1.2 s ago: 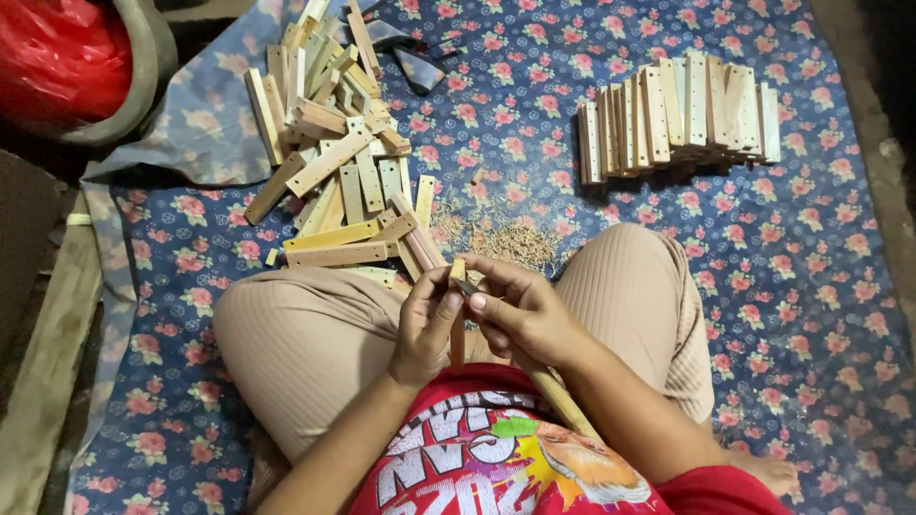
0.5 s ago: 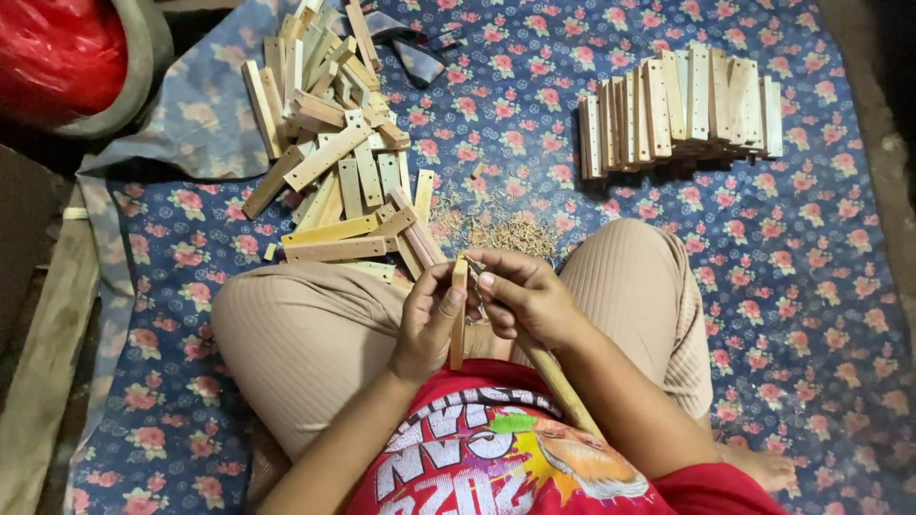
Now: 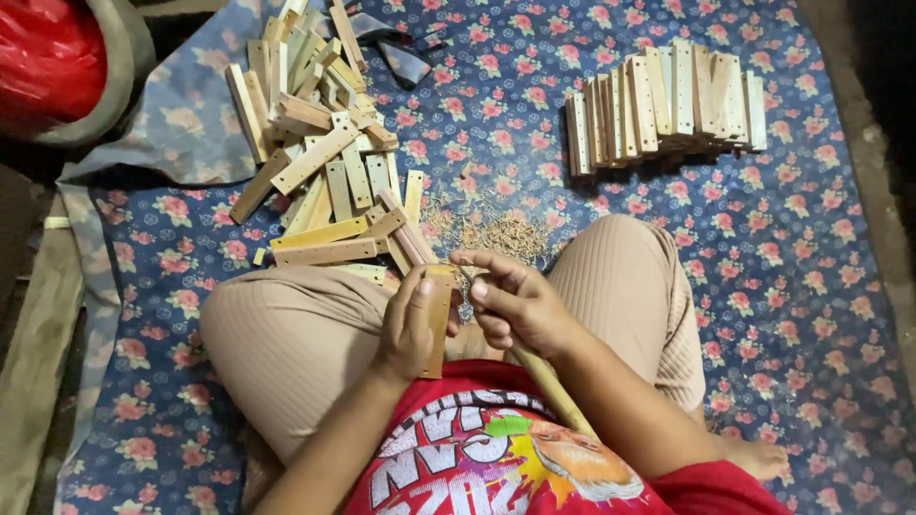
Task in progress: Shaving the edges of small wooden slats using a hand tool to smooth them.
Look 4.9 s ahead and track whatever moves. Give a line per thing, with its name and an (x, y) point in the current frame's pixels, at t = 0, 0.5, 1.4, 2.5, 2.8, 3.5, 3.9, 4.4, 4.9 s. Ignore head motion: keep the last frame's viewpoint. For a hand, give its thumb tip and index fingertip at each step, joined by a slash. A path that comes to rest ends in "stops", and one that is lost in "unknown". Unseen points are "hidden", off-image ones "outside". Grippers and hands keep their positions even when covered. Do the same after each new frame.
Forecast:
small yellowish wooden slat with holes: (435, 322) (432, 306) (468, 291) (459, 305) (452, 293) (437, 306) (436, 313) (437, 315) (448, 315)
carving knife with long wooden handle: (535, 368) (530, 370) (581, 349) (539, 361) (538, 365) (535, 366) (531, 368) (534, 368) (541, 368)
left hand: (424, 275)/(456, 277) (446, 287)/(444, 316) (416, 304)/(449, 290) (454, 281)/(455, 247) (452, 275)/(450, 244) (449, 271)/(452, 261) (450, 280)/(448, 279) (438, 289)/(437, 273) (457, 299)/(453, 276)
right hand: (478, 289)/(461, 254) (472, 300)/(450, 271) (520, 234)/(514, 217) (474, 275)/(464, 247) (473, 276)/(464, 238) (475, 283)/(460, 252) (470, 293)/(454, 269) (474, 292)/(457, 257) (480, 285)/(466, 263)

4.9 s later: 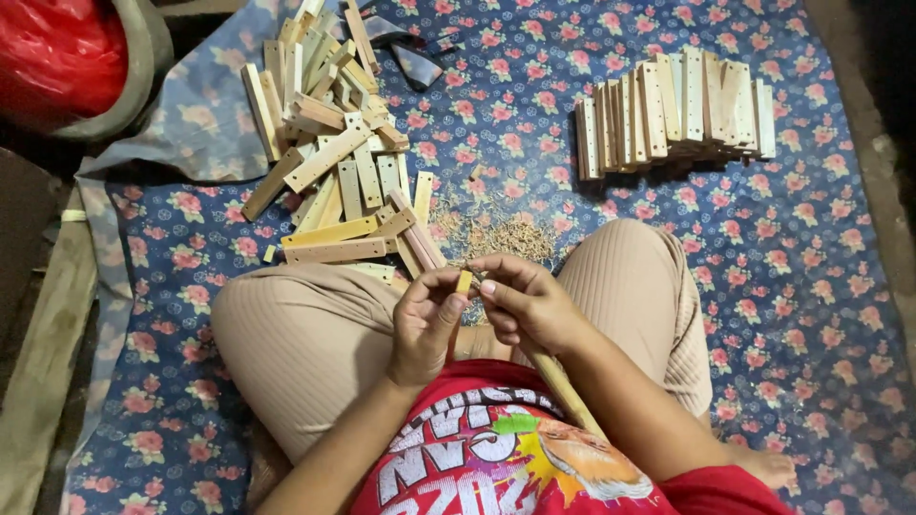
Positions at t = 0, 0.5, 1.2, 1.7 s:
small yellowish wooden slat with holes: (455, 315) (451, 316) (453, 330) (535, 238)
carving knife with long wooden handle: (547, 369) (541, 367) (552, 371) (612, 335)
left hand: (465, 299)/(461, 276) (450, 286)/(452, 270) (438, 289)/(467, 292) (527, 246)/(516, 229)
right hand: (487, 286)/(473, 263) (479, 284)/(466, 259) (495, 280)/(482, 260) (579, 227)/(575, 206)

